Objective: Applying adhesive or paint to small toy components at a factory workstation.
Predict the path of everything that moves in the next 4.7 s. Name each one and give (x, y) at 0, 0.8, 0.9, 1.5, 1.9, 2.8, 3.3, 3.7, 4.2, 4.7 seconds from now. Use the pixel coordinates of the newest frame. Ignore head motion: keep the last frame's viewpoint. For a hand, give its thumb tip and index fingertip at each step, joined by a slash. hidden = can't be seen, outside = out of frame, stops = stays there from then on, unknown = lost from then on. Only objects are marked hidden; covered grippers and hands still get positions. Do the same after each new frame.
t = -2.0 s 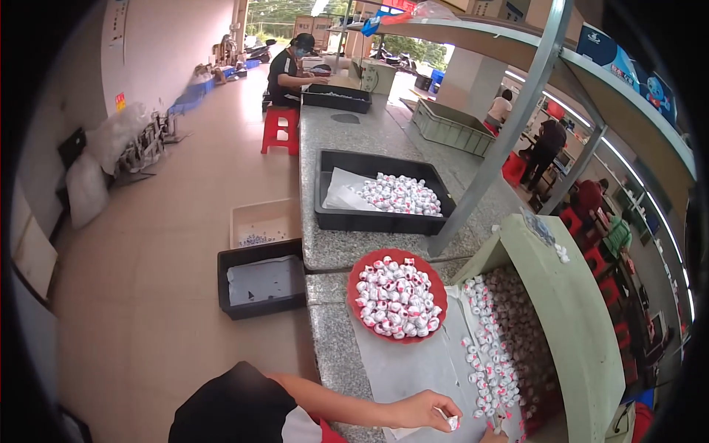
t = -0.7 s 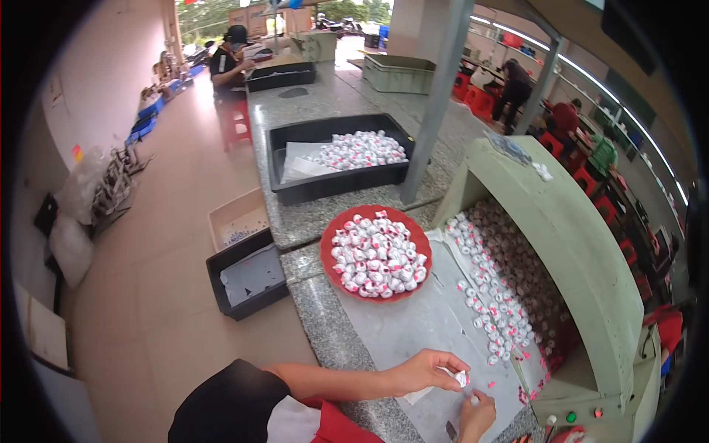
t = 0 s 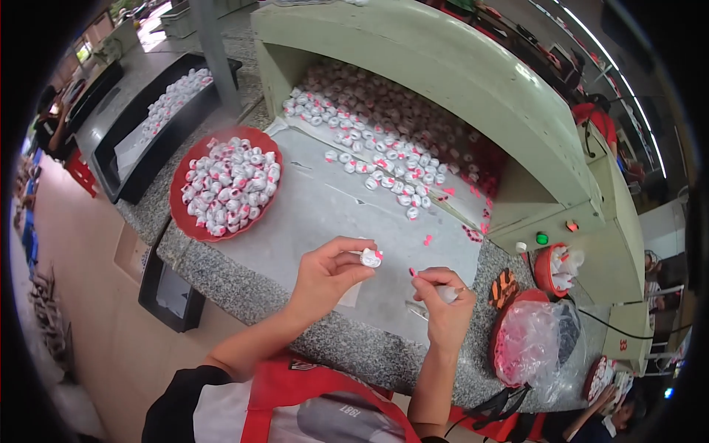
translucent glue squeeze bottle: (445, 293) (428, 300) (427, 297) (432, 307) (429, 306) (437, 302) (425, 305) (417, 305) (415, 304) (447, 291)
white toy head with pink bow: (371, 258) (393, 277) (393, 274) (394, 295) (392, 294) hidden hidden hidden hidden hidden
small pink toy part: (412, 271) (397, 282) (397, 279) hidden hidden hidden hidden hidden hidden hidden
left hand: (370, 272)/(373, 245) (387, 284)/(399, 265) (387, 281)/(398, 263) (388, 301)/(393, 277) (384, 303)/(389, 286) (469, 415)/(489, 423) outside outside (333, 160)/(332, 152) (375, 233)/(382, 211)
right hand: (416, 281)/(422, 276) (396, 285)/(405, 276) (396, 282)/(404, 274) (397, 302)/(407, 290) (397, 296)/(402, 287) (415, 284)/(421, 278) (403, 290)/(407, 287) (396, 292)/(401, 287) (397, 302)/(412, 284) (442, 292)/(450, 280)

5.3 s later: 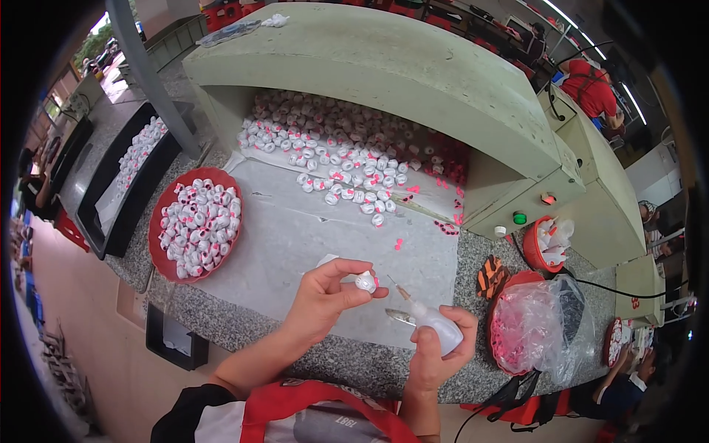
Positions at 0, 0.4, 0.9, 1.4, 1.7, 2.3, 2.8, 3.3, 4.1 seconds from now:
translucent glue squeeze bottle: (436, 328) (422, 341) (418, 342) (417, 349) (414, 350) (421, 353) (430, 309) (417, 253) (422, 281)
white toy head with pink bow: (367, 282) (366, 286) (364, 286) (363, 288) (363, 288) (363, 289) (351, 276) stops
left hand: (366, 294)/(370, 266) (364, 298)/(361, 272) (363, 299)/(361, 273) (361, 299)/(361, 276) (360, 301)/(359, 273) (359, 305)/(360, 276) (350, 290)/(350, 266) (350, 287)/(350, 263) (354, 285)/(352, 261)
right hand: (424, 327)/(441, 309) (407, 335)/(422, 325) (401, 330)/(416, 321) (399, 336)/(413, 329) (398, 336)/(414, 327) (403, 339)/(419, 331) (418, 302)/(423, 298) (403, 253)/(417, 251) (394, 274)/(396, 270)

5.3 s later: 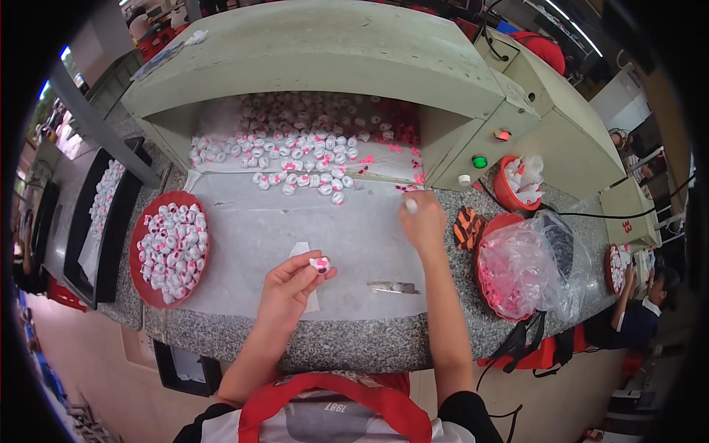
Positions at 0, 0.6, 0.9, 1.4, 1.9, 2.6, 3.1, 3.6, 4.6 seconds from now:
translucent glue squeeze bottle: (411, 206) (387, 130) (394, 161) (373, 293) (386, 306) (342, 272) (379, 281) (416, 320) (408, 325)
white toy head with pink bow: (319, 265) (298, 252) (263, 257) (329, 285) (348, 294) (237, 246) hidden hidden hidden
white toy head with pink bow: hidden hidden hidden hidden hidden hidden (292, 193) (351, 268) (347, 270)
small pink toy part: (321, 269) (297, 257) (266, 260) (334, 284) (342, 291) hidden hidden hidden hidden
bunch of small pink toy parts: (405, 135) (394, 148) (389, 154) (393, 230) stops
left hand: (312, 268)/(319, 252) (285, 256)/(292, 244) (258, 260)/(262, 246) (317, 291)/(323, 270) (337, 301)/(340, 279) (231, 258)/(228, 246) (300, 198)/(290, 188) (351, 281)/(346, 246) (343, 282)/(343, 257)
right hand: (401, 211)/(405, 202) (391, 135)/(398, 117) (396, 172)/(399, 154) (339, 294)/(338, 272) (351, 303)/(353, 289) (317, 272)/(323, 267) (372, 287)/(379, 263) (400, 316)/(411, 297) (387, 312)/(396, 300)

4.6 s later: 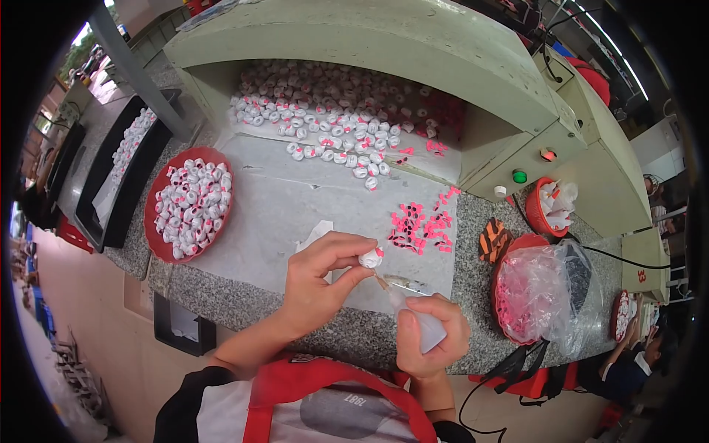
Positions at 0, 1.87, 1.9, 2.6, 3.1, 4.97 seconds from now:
translucent glue squeeze bottle: (423, 327) (433, 258) (431, 254) (444, 279) (433, 283) (409, 271)
white toy head with pink bow: (371, 258) (361, 250) (360, 249) (377, 252) (390, 262) (370, 258)
small pink toy part: hidden (419, 244) (419, 244) (417, 263) (388, 268) hidden
left hand: (363, 270)/(370, 244) (357, 265)/(360, 235) (355, 265)/(359, 235) (374, 266)/(375, 240) (380, 275)/(388, 251) (365, 257)/(362, 248)
right hand: (405, 309)/(417, 299) (423, 257)/(426, 250) (422, 254)/(426, 248) (413, 268)/(415, 260) (397, 271)/(407, 267) (380, 263)/(381, 258)

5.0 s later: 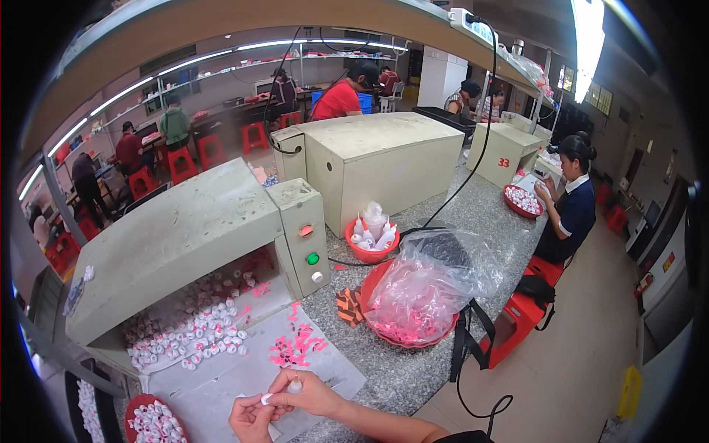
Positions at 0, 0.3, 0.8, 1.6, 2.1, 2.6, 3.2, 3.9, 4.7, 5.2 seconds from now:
translucent glue squeeze bottle: (294, 387) (293, 389) (297, 387) (299, 389) (297, 394) (306, 400) (299, 401) (308, 391) (323, 401) (316, 406)
white toy head with pink bow: hidden hidden hidden hidden hidden hidden hidden (190, 367) (270, 392) (264, 393)
left hand: (266, 400)/(259, 397) (268, 405)/(263, 396) (270, 403)/(264, 393) (271, 403)/(265, 395) (269, 408)/(265, 400) (281, 413)/(272, 406) (167, 431)/(159, 425) (193, 367)/(186, 362) (276, 400)/(259, 382) (271, 402)/(255, 388)
right hand: (270, 397)/(271, 394) (270, 396)/(272, 393) (275, 392)/(275, 389) (276, 395)/(275, 392) (275, 400)/(274, 397) (281, 406)/(281, 401) (281, 408)/(281, 399) (308, 398)/(304, 384) (313, 406)/(318, 387) (303, 408)/(303, 396)

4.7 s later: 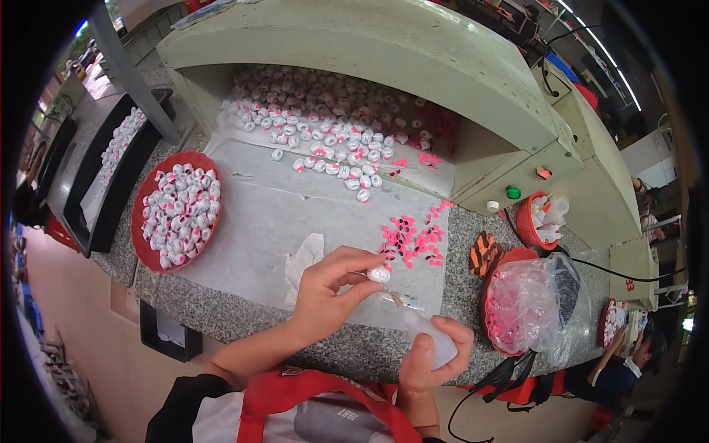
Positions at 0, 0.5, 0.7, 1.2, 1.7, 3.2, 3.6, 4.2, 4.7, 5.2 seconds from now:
translucent glue squeeze bottle: (432, 339) (423, 338) (424, 337) (420, 341) (424, 349) (414, 299) (415, 300) (400, 281) (423, 312) (407, 300)
white toy head with pink bow: (379, 274) (372, 270) (374, 271) (370, 271) (369, 274) (360, 264) (374, 281) (368, 267) (382, 303) (368, 291)
left hand: (376, 287)/(379, 254) (368, 284)/(369, 256) (370, 283)/(371, 257) (366, 283)/(370, 259) (366, 289)/(368, 261) (356, 278)/(357, 253) (363, 295)/(372, 268) (365, 268)/(371, 253) (371, 315)/(375, 288) (361, 302)/(358, 280)
right hand: (421, 337)/(439, 320) (404, 327)/(421, 317) (405, 326)/(419, 315) (404, 327)/(419, 317) (405, 335)/(419, 325) (384, 286)/(389, 281) (380, 292)/(391, 284) (372, 276)/(378, 267) (382, 310)/(394, 293) (374, 295)/(378, 283)

